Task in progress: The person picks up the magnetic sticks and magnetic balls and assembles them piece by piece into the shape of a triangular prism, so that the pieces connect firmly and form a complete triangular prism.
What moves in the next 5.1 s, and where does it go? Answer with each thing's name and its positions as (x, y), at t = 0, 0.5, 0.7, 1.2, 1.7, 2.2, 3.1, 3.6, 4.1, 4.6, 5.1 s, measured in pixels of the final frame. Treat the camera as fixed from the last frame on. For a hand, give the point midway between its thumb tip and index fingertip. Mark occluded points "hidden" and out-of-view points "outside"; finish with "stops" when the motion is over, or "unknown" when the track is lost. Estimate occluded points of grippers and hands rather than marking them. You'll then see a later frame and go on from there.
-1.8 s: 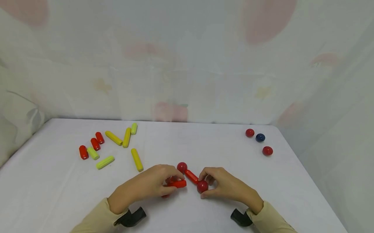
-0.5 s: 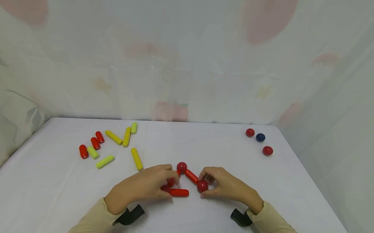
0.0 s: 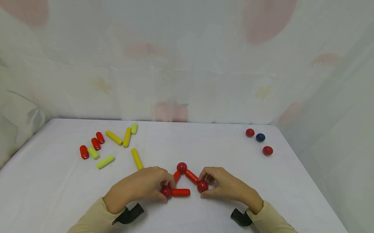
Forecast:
light green magnetic stick: (106, 162) (106, 162) (106, 162) (106, 162) (106, 162) (106, 162) (106, 162) (106, 162) (106, 162) (108, 161) (119, 161)
left hand: (165, 199) (169, 199) (171, 201) (170, 198) (167, 188) (157, 170) (129, 156) (124, 155) (112, 159) (109, 164) (120, 164)

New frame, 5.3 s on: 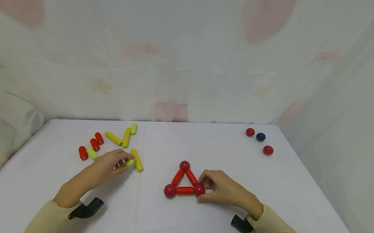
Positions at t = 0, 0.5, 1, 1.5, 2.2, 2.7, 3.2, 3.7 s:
light green magnetic stick: (127, 164) (144, 166) (166, 169) (182, 174) (195, 178) stops
left hand: (127, 166) (144, 168) (165, 171) (181, 176) (194, 182) (196, 181) (188, 170) unknown

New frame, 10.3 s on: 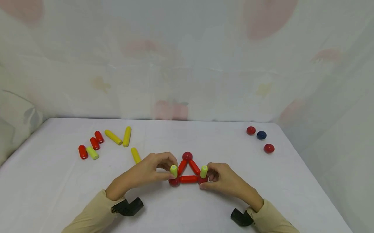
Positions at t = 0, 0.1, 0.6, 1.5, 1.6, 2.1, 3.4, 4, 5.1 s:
red magnetic ball: (269, 148) (269, 148) (269, 148) (269, 148) (269, 148) (269, 148) (269, 148) (269, 148) (256, 145)
left hand: (171, 174) (171, 174) (172, 177) (175, 181) stops
right hand: (198, 184) (198, 184) (199, 183) (200, 182) (200, 182) (213, 164) (254, 146) (259, 150) (249, 148)

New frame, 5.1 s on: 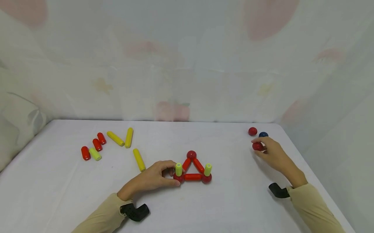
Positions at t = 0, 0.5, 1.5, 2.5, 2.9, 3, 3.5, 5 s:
red magnetic ball: (258, 146) (250, 146) (230, 146) (202, 153) (192, 155) (190, 157) (180, 160) (179, 161)
right hand: (251, 149) (243, 148) (222, 149) (194, 156) (184, 159) (182, 161) (173, 166) (203, 151)

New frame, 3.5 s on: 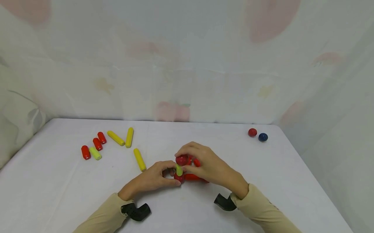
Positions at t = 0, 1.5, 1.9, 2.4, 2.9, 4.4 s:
right hand: (175, 165) (204, 151) (215, 147) (227, 145) (240, 142) (256, 138)

